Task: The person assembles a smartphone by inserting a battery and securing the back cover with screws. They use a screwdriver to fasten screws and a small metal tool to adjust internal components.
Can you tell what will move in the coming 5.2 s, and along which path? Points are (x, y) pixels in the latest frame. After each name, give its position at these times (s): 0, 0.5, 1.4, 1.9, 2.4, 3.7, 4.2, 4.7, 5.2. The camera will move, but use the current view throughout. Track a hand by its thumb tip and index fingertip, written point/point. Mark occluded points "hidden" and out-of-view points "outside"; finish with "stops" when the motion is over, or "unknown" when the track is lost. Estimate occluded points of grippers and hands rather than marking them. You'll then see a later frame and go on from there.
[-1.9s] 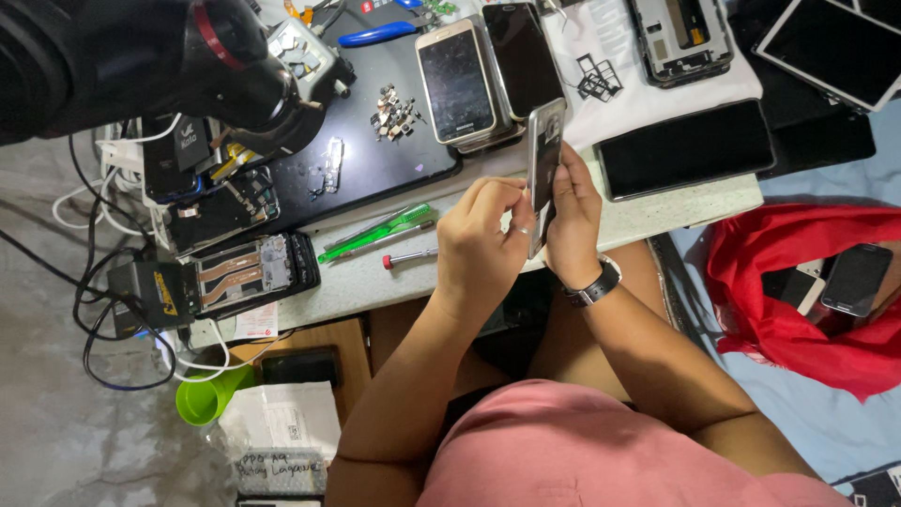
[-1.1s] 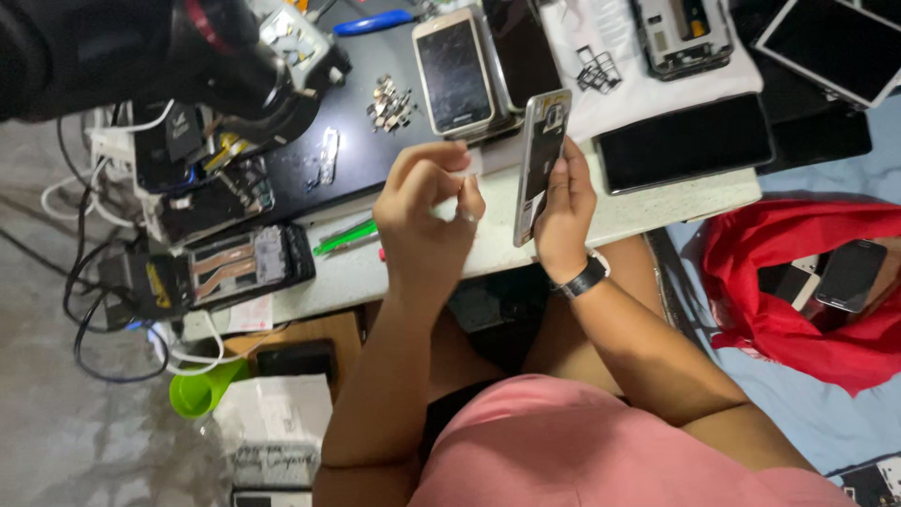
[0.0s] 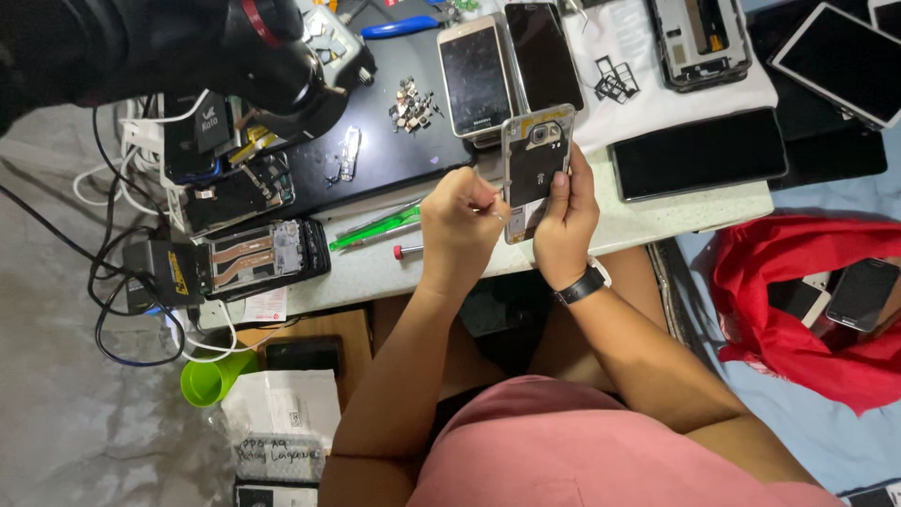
Samsung smartphone without back cover: (536, 170) (535, 169) (546, 179) (564, 180) (558, 185) (553, 198) (552, 200) (564, 185) (569, 181)
SIM ejector pin: hidden hidden hidden (537, 207) (542, 195) (528, 212) (525, 214) (504, 206) (512, 218)
left hand: (498, 194)/(480, 200) (497, 195)/(482, 204) (625, 44)/(614, 35) (523, 204)/(521, 196) (524, 199)/(523, 189) (522, 216)/(516, 211) (519, 218)/(514, 213) (496, 210)/(490, 206) (504, 222)/(495, 218)
right hand: (562, 172)/(568, 140) (559, 173)/(564, 142) (564, 169)/(567, 139) (579, 178)/(567, 130) (567, 187)/(569, 139) (506, 220)/(580, 154) (506, 221)/(580, 158) (526, 209)/(596, 143) (587, 182)/(582, 132)

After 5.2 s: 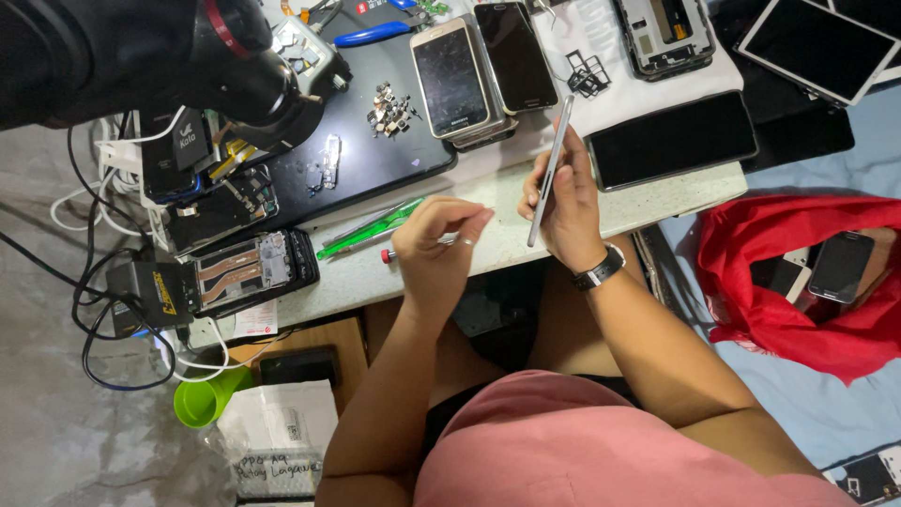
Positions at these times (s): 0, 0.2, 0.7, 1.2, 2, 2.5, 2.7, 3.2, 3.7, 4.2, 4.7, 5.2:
Samsung smartphone without back cover: (550, 170) (547, 167) (539, 166) (532, 160) (524, 163) (524, 164) (524, 166) (524, 164) (525, 165) (545, 165) (558, 165) (558, 166)
SIM ejector pin: (494, 211) (472, 200) (427, 176) (391, 156) stops
left hand: (488, 216)/(478, 213) (455, 210)/(446, 199) (385, 174)/(382, 164) (383, 153)/(378, 143) (494, 192)/(490, 179) (492, 193)/(491, 182) (495, 195)/(493, 182) (498, 193)/(496, 182) (497, 193)/(494, 184) (531, 208)/(525, 185) (553, 242)/(542, 201) (537, 303)/(549, 294)
right hand: (569, 171)/(561, 121) (557, 165)/(560, 120) (535, 171)/(557, 122) (519, 178)/(554, 121) (508, 184)/(551, 121) (505, 187)/(556, 122) (505, 186)/(552, 121) (508, 185)/(551, 121) (508, 186)/(552, 121) (542, 171)/(559, 119) (568, 164)/(546, 119) (577, 163)/(550, 121)

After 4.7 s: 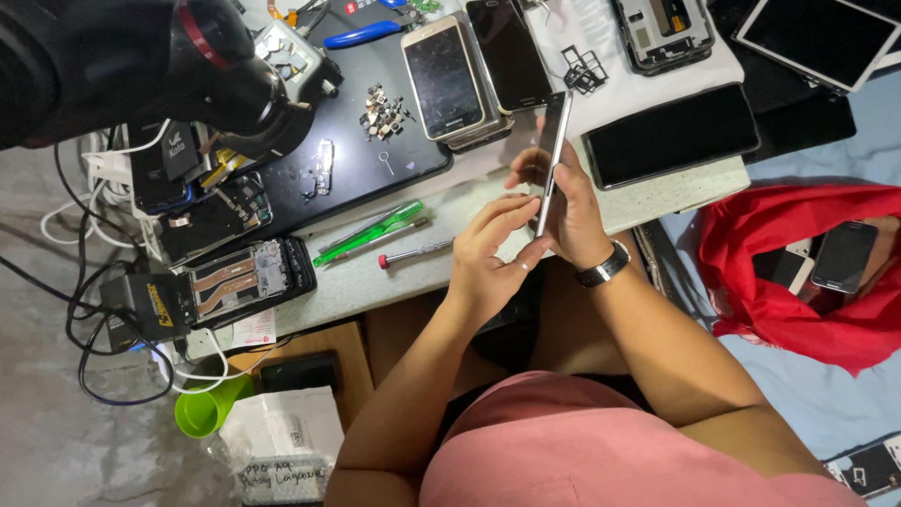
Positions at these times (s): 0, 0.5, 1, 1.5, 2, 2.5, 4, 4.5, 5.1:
slim metal craft knife: (381, 239) (381, 239) (381, 239) (381, 239) (381, 239) (381, 239) (381, 239) (382, 243) (363, 221)
left hand: (548, 242)/(535, 202) (533, 304)/(545, 295) (444, 304)/(441, 308) (452, 300)/(450, 303) (437, 305)/(436, 306) (421, 318)/(420, 318) (340, 244)/(350, 235) (360, 250)/(362, 246) (357, 250)/(376, 206)
right hand: (561, 163)/(538, 117) (571, 162)/(543, 118) (573, 153)/(548, 115) (581, 144)/(522, 137) (601, 135)/(535, 119) (607, 134)/(538, 122) (591, 150)/(533, 134) (592, 146)/(532, 131) (553, 181)/(559, 149)

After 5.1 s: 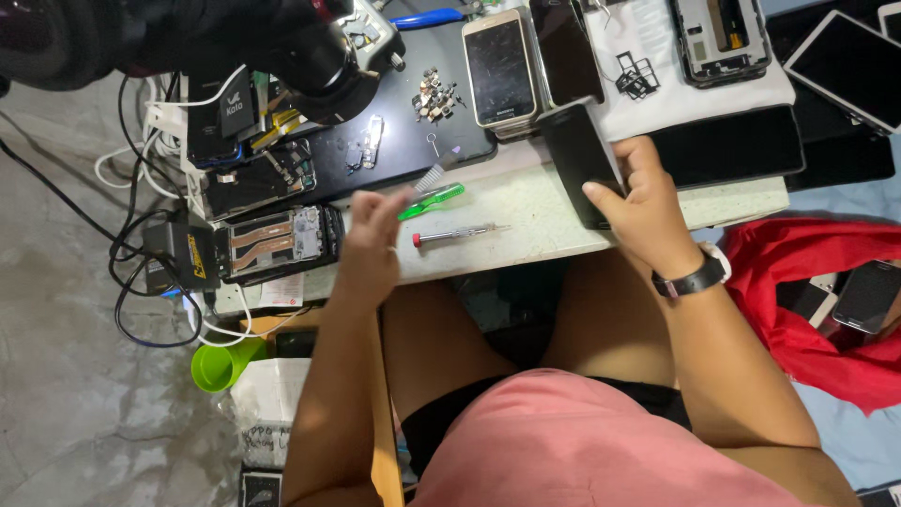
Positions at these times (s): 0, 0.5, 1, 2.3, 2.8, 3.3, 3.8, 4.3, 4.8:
Samsung smartphone without back cover: (583, 162) (553, 184) (552, 181) (538, 179) stops
slim metal craft knife: (404, 200) (445, 237) (415, 223) (464, 238) (465, 238) (466, 236) (473, 236) (464, 193) (483, 232)
left hand: (387, 232)/(412, 190) (426, 236)/(424, 230) (411, 223)/(402, 223) (503, 202)/(501, 193) (505, 200)/(499, 193) (507, 199)/(501, 191) (513, 198)/(511, 191) (509, 191)/(503, 181) (510, 206)/(509, 195)
right hand: (588, 185)/(597, 154) (565, 200)/(566, 172) (574, 192)/(581, 170) (554, 172)/(572, 163) stops

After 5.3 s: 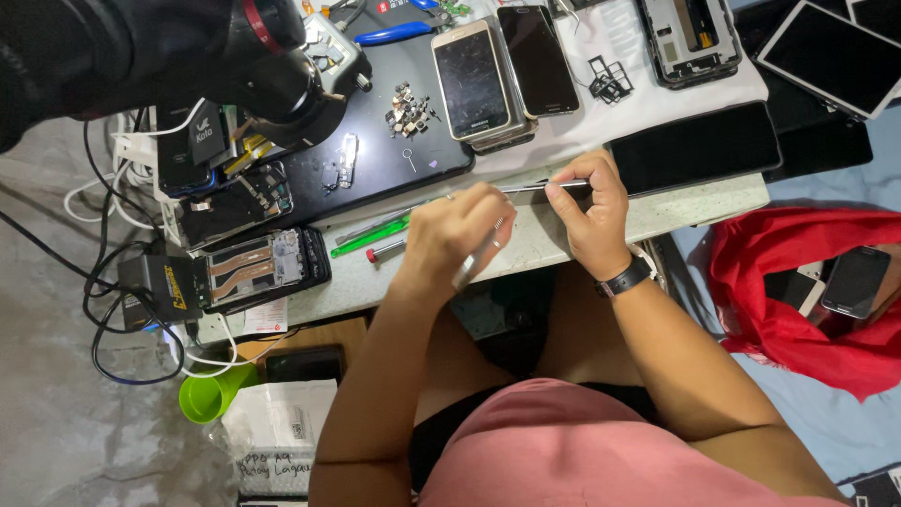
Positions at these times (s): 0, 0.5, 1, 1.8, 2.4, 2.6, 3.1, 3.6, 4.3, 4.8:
slim metal craft knife: (481, 251) (467, 177) (466, 165) (480, 226) (485, 167) (494, 156) (472, 163) (472, 163) (467, 160) (497, 160)
left hand: (506, 217)/(501, 217) (507, 192)/(497, 184) (508, 182)/(496, 173) (510, 208)/(502, 200) (513, 186)/(504, 179) (518, 180)/(513, 176) (507, 177)/(501, 176) (512, 177)/(506, 173) (512, 172)/(503, 168) (509, 184)/(519, 178)
right hand: (548, 185)/(563, 181) (545, 184)/(560, 176) (530, 197)/(536, 178) stops

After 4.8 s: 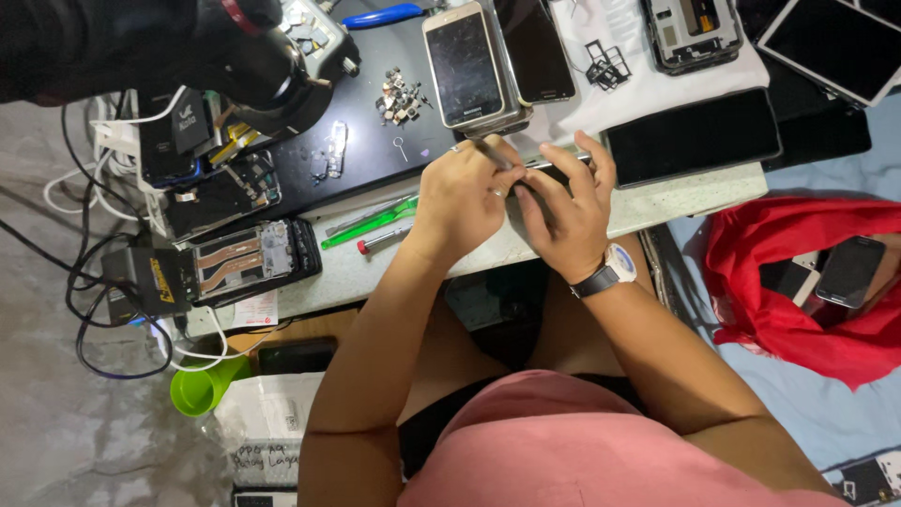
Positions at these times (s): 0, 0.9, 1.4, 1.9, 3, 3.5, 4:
slim metal craft knife: (493, 154) (498, 141) (480, 142) (482, 140) (479, 169) (468, 170) (464, 170)
left hand: (505, 179)/(515, 172) (503, 178)/(504, 151) (501, 172)/(491, 162) (497, 169)/(492, 160) (499, 180)/(498, 180) (502, 174)/(500, 170) (505, 176)/(501, 171)

